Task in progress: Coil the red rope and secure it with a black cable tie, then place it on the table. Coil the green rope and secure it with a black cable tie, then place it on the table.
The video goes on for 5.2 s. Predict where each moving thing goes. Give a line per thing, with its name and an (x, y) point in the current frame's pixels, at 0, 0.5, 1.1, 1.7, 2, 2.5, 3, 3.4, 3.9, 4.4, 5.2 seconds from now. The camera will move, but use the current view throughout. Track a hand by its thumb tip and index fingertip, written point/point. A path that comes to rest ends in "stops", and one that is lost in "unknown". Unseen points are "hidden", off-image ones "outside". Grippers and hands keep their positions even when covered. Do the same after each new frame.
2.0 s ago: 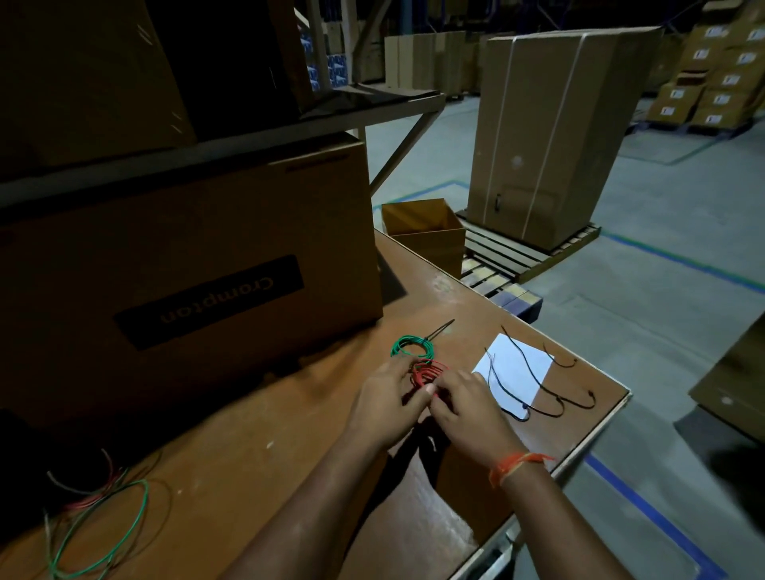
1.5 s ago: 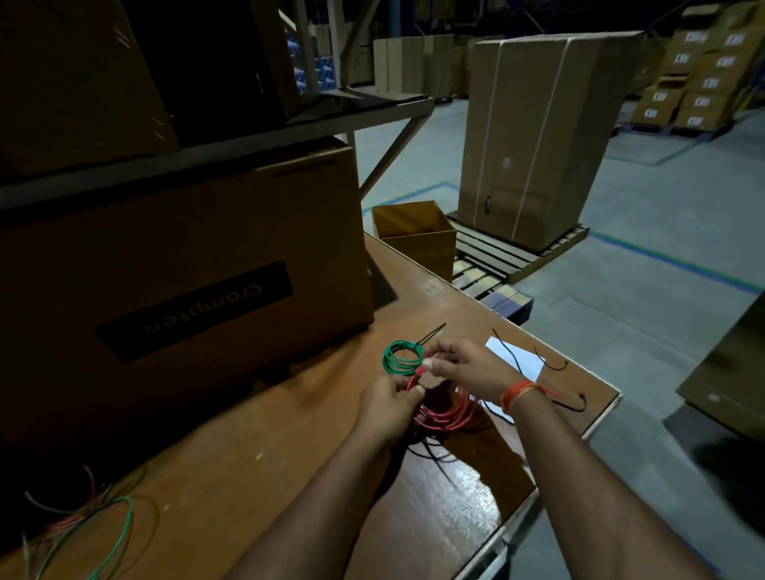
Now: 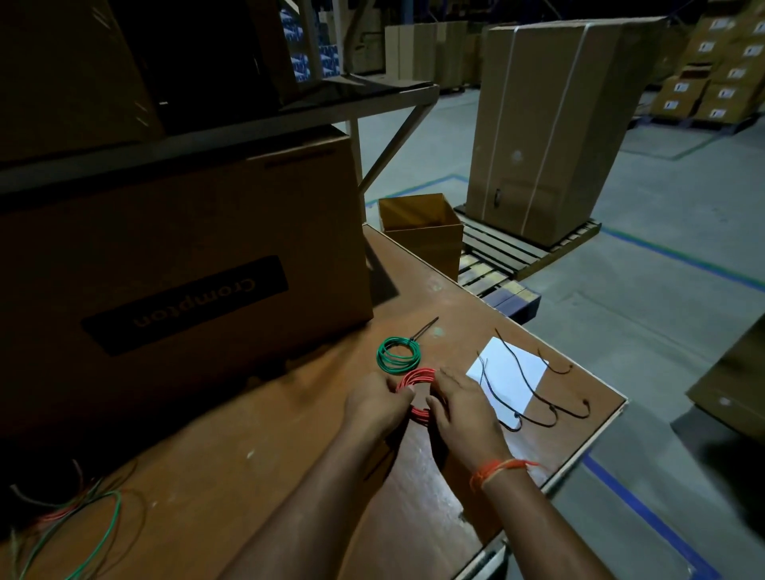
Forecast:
red rope coil with black tie: (417, 393) (427, 392) (430, 386) (426, 392) (424, 390) (428, 388) stops
long green rope: (72, 535) (72, 535) (72, 535) (72, 535) (72, 535) (72, 535) (72, 535) (72, 535) (87, 547) outside outside
left hand: (412, 385)/(405, 401) (404, 387)/(407, 399) (417, 371)/(406, 364) (409, 386)/(406, 378) (414, 395)/(409, 378) (378, 381)/(372, 368) (338, 401)/(325, 384) (174, 474)/(176, 458) outside outside outside
right hand: (430, 392)/(435, 363) (446, 375)/(443, 364) (452, 361)/(448, 355) (443, 383)/(447, 363) (438, 387)/(445, 360) (391, 355)/(393, 346) (387, 382)/(394, 387) (210, 451)/(210, 430) outside outside outside

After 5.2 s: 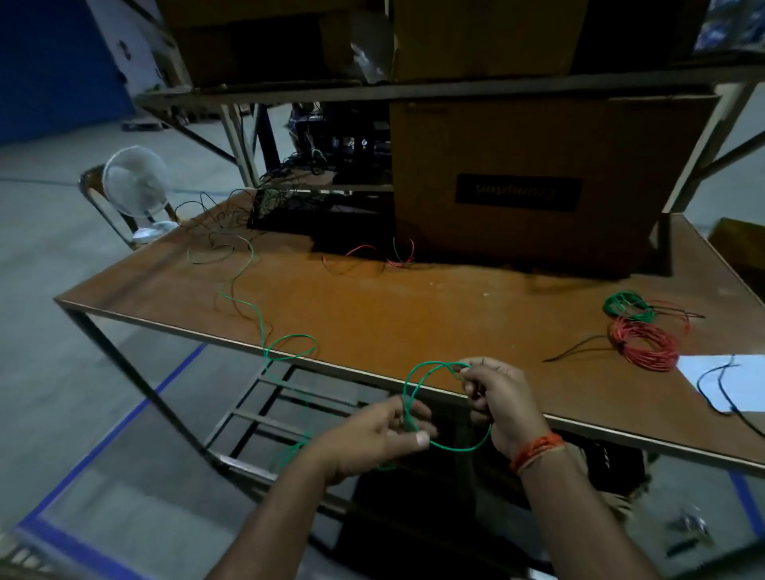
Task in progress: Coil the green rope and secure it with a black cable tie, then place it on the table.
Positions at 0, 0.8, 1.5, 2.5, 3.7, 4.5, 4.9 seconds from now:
long green rope: (442, 404) (405, 381) (317, 366) (325, 339) (293, 339) (334, 307) (249, 344)
left hand: (427, 437)/(428, 422) (365, 358)/(372, 377) (285, 331)/(285, 347) (299, 298)/(300, 319) (288, 325)/(286, 324) (278, 338)/(279, 356) (216, 306)/(243, 307)
right hand: (463, 374)/(455, 369) (444, 369)/(430, 363) (358, 454)/(370, 480) (325, 314)/(322, 294) (319, 376)/(318, 383) (387, 302)/(373, 316) (357, 414)/(356, 422)

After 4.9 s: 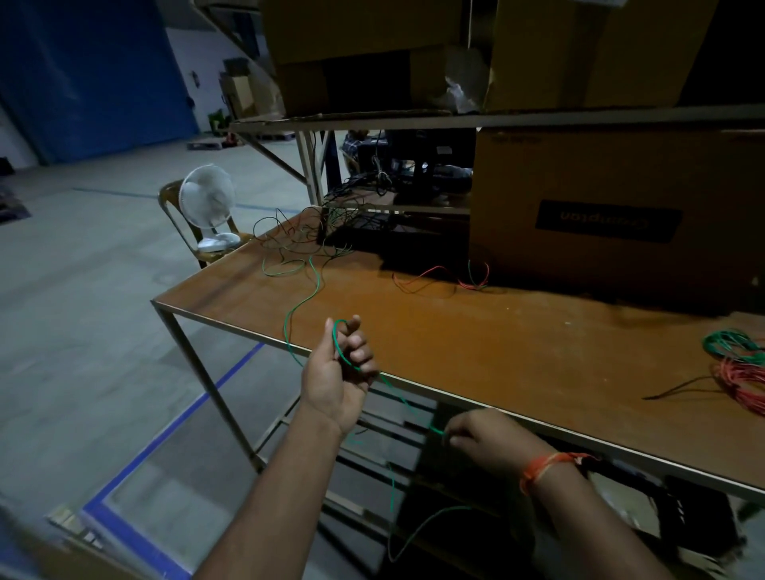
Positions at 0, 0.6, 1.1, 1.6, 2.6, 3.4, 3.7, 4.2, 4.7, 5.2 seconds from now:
long green rope: (349, 356) (376, 361) (401, 387) (415, 400) (430, 410) (425, 429) (423, 404) (428, 402) (423, 432) (353, 357)
left hand: (333, 319)/(359, 321) (346, 324)/(368, 336) (399, 336)/(421, 357) (413, 366)/(430, 374) (417, 367)/(444, 406) (424, 394)/(421, 411) (413, 365)/(399, 384) (408, 368)/(426, 385) (416, 388)/(410, 410) (326, 339)/(323, 338)
right hand: (452, 435)/(449, 443) (475, 415)/(479, 422) (439, 460)/(443, 465) (464, 384)/(463, 395) (447, 398)/(455, 419) (468, 367)/(454, 372) (437, 386)/(434, 409) (446, 370)/(452, 401) (459, 361)/(456, 379) (447, 419)/(448, 436)

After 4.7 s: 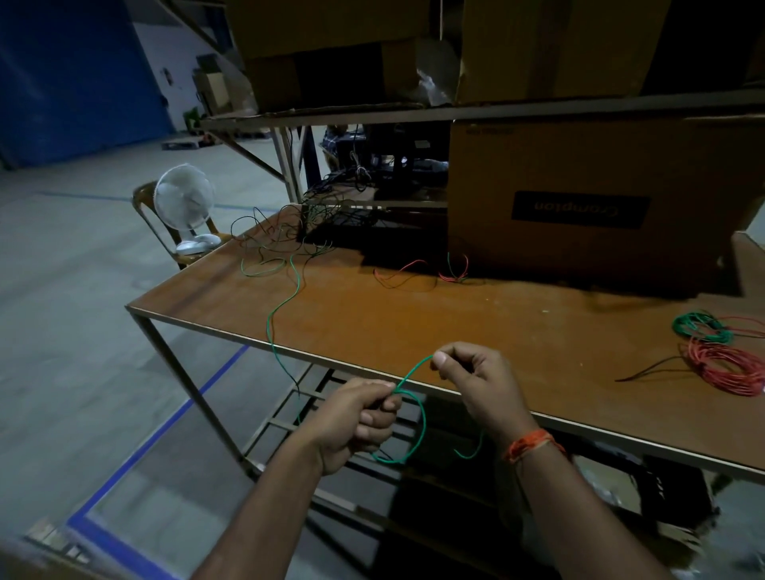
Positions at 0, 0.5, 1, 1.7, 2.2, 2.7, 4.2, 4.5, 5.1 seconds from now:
long green rope: (402, 425) (330, 353) (363, 380) (402, 377) (394, 375) (324, 345) (338, 359) (309, 344) (361, 407)
left hand: (393, 382)/(387, 403) (303, 337)/(299, 336) (353, 348)/(367, 359) (375, 348)/(377, 366) (364, 349)/(363, 363) (302, 341)/(295, 347) (319, 343)/(317, 351) (293, 330)/(292, 336) (341, 392)/(340, 400)
right hand: (435, 353)/(433, 371) (426, 411)/(428, 427) (393, 394)/(393, 396) (410, 351)/(403, 368) (418, 364)/(415, 364) (464, 436)/(471, 448) (382, 349)/(380, 349) (328, 318)/(339, 301) (410, 412)/(424, 434)

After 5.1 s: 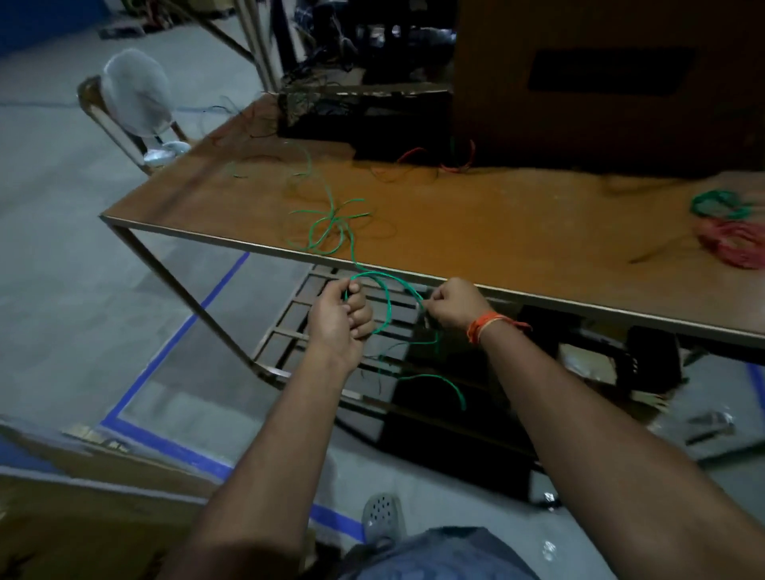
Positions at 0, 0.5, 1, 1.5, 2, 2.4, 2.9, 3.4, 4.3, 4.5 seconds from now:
long green rope: (373, 303) (530, 377) (544, 363) (517, 285) (490, 244) (536, 279) (525, 302) (484, 273) (455, 267) (493, 283)
left hand: (352, 287)/(353, 294) (513, 352)/(526, 366) (523, 323)/(541, 352) (489, 253)/(496, 269) (471, 210)/(494, 229) (529, 251)/(534, 285) (503, 252)/(509, 283) (447, 246)/(445, 257) (437, 235)/(457, 252) (482, 248)/(491, 279)
right hand: (422, 307)/(436, 327) (571, 377)/(560, 390) (564, 336)/(547, 329) (570, 319)/(574, 304) (556, 315)/(558, 316) (552, 296)/(550, 279) (547, 281)/(534, 277) (561, 304)/(560, 292) (509, 328)/(509, 331) (509, 310)/(512, 310)

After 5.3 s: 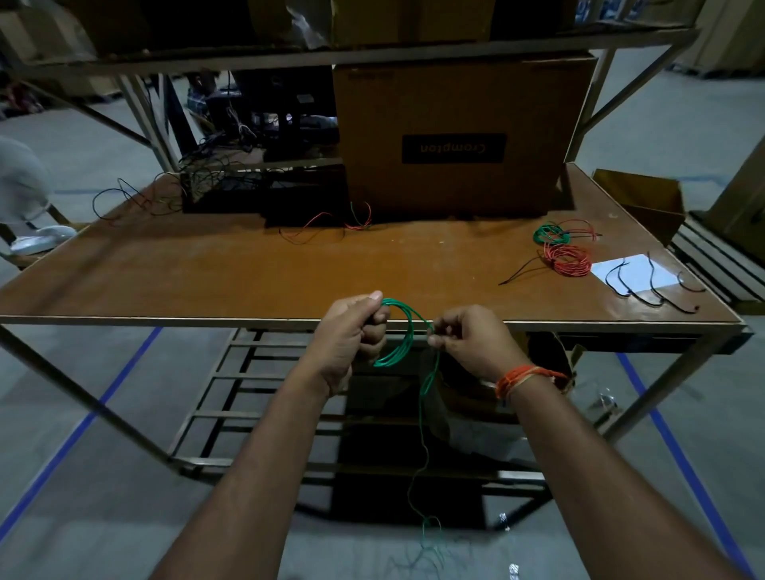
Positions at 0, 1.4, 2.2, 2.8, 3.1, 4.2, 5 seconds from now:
long green rope: (393, 332) (411, 403) (384, 374) (425, 396) (438, 401) (429, 357) (443, 376)
left hand: (379, 292)/(377, 320) (409, 364)/(393, 408) (345, 344)/(353, 373) (408, 358)/(420, 389) (427, 348)/(431, 387) (421, 322)/(440, 340) (412, 326)/(415, 363)
right hand: (431, 341)/(431, 343) (460, 440)/(453, 442) (499, 423)/(496, 441) (448, 408)/(453, 415) (467, 349)/(465, 359) (454, 365)/(453, 367) (447, 349)/(451, 366)

